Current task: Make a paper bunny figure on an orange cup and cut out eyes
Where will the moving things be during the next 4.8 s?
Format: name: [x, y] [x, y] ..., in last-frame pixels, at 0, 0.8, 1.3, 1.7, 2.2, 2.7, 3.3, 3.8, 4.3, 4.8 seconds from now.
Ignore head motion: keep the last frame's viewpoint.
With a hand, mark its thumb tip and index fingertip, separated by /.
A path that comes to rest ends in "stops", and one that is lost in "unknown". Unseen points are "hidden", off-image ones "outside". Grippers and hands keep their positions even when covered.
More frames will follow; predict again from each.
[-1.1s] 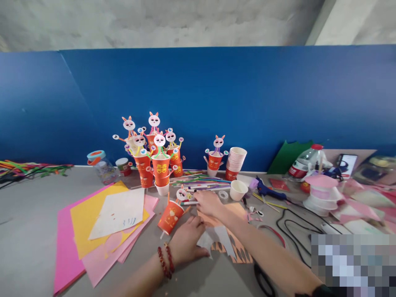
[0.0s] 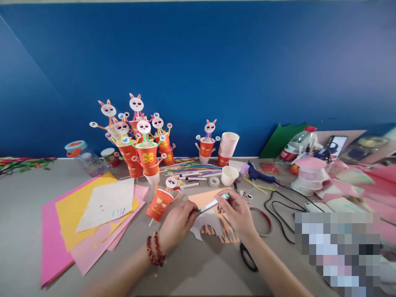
white paper scrap with cut-out edge: [207, 224] [196, 223] [199, 224] [195, 225] [193, 223] stops
white marker with teal ends: [213, 204] [218, 227] [234, 212] [214, 212] [207, 215] [207, 215] [207, 215] [207, 216] [208, 215] [211, 215]
left hand: [196, 211]/[198, 214] [207, 243]/[204, 256] [180, 226]/[185, 224] [181, 228]/[190, 226] [183, 233]/[194, 227] stops
right hand: [216, 196]/[217, 199] [208, 222]/[208, 232] [226, 208]/[224, 210] [204, 211]/[205, 213] [199, 214]/[200, 218] [198, 213]/[200, 219] [197, 213]/[199, 219] [198, 214]/[200, 219] [199, 214]/[201, 220] [201, 213]/[203, 218]

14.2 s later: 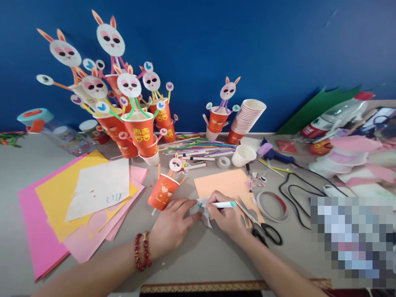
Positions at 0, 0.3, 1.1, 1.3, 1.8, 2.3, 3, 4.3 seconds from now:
white marker with teal ends: [220, 205] [224, 204] [223, 204] [227, 200] [230, 202] stops
right hand: [209, 202]/[212, 210] [211, 201]/[213, 208] [211, 201]/[213, 208] [215, 195]/[216, 199] [219, 199]/[222, 205] [217, 202]/[220, 208] stops

